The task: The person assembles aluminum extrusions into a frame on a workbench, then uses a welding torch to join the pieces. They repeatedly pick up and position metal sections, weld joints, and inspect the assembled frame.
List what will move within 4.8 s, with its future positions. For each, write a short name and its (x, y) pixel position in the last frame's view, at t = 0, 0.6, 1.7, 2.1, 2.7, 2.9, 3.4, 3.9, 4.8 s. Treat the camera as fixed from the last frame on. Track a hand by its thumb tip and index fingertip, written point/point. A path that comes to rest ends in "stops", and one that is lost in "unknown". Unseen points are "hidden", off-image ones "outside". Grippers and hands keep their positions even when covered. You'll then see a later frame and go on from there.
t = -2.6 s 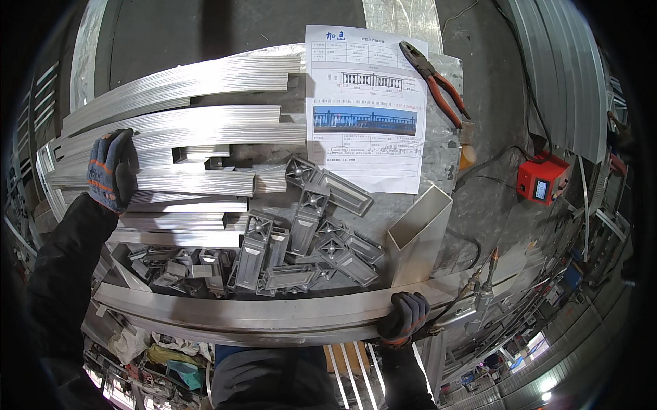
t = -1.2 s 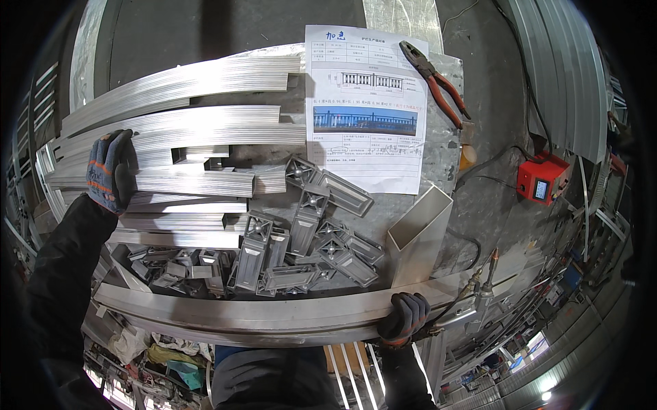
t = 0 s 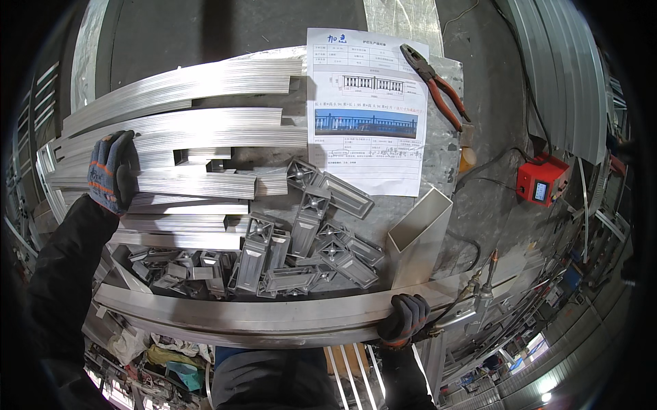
left hand: (127, 165)/(128, 133) (127, 165)/(129, 133) (128, 165)/(129, 133) (130, 163)/(131, 131) (134, 156)/(134, 129) (135, 148)/(134, 131) (131, 145)/(133, 135) (123, 152)/(129, 139) (123, 154)/(128, 140)

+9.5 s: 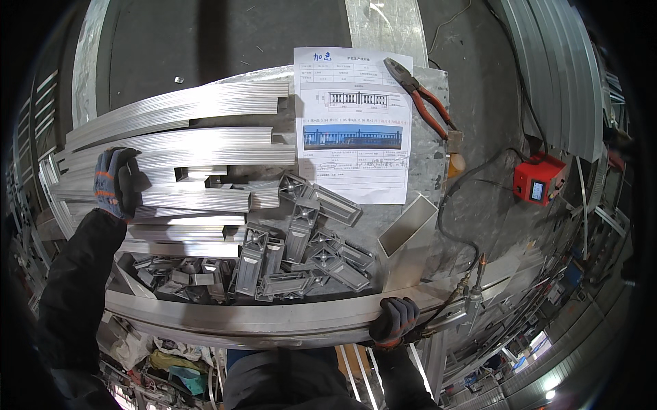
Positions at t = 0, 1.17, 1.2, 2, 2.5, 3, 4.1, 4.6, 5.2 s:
left hand: (129, 168)/(132, 153) (128, 169)/(132, 155) (128, 169)/(132, 154) (128, 169)/(133, 154) (128, 168)/(132, 154) (128, 169)/(132, 154) (132, 165)/(133, 151) (138, 159)/(137, 148) (156, 149)/(151, 143)
right hand: (384, 312)/(384, 302) (383, 312)/(383, 302) (383, 312)/(383, 302) (384, 312)/(383, 303) (383, 312)/(383, 303) (383, 313)/(383, 302) (387, 305)/(388, 298) (240, 231)/(247, 190) (262, 185)/(257, 160)

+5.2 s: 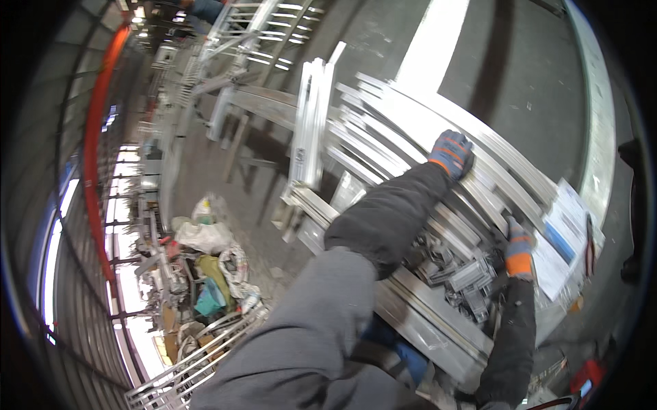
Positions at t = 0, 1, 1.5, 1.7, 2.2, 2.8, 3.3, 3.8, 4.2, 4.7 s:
ribbed aluminum extrusion: (443, 169) (364, 265) (371, 269) stops
left hand: (471, 158)/(465, 151) (310, 234)/(293, 229) (302, 226)/(286, 225) (298, 227)/(284, 226) (296, 225)/(279, 224) (298, 227)/(283, 226) stops
right hand: (500, 233)/(506, 218) (407, 334)/(416, 319) stops

